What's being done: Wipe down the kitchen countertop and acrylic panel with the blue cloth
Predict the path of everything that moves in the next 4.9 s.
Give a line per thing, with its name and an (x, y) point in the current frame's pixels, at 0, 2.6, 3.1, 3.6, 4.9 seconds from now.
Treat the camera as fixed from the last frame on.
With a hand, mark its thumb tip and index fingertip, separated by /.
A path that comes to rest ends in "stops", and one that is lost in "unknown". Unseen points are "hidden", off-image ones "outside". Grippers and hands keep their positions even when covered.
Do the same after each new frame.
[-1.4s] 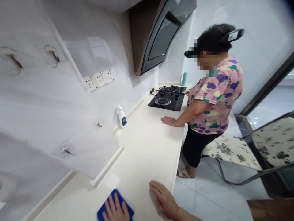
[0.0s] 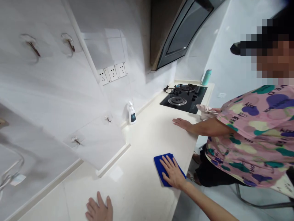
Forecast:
blue cloth: (169, 170) (131, 135) (128, 136) (146, 154) (97, 216)
right hand: (164, 173)/(160, 160) (126, 139)/(126, 134) (125, 140)/(121, 136) (141, 160)/(138, 151) (164, 191)/(159, 180)

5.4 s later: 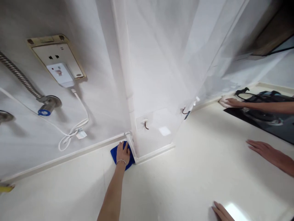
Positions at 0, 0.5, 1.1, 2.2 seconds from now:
blue cloth: (123, 155) (121, 156) (142, 199) outside
left hand: (127, 149)/(127, 143) (126, 150)/(127, 145) (149, 192)/(146, 178) outside

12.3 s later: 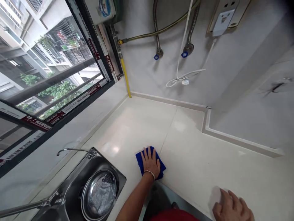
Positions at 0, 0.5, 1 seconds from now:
left hand: (158, 160)/(154, 149) (123, 214)/(118, 200) outside
right hand: (216, 203)/(221, 188) (146, 169)/(142, 158) (144, 170)/(141, 158)

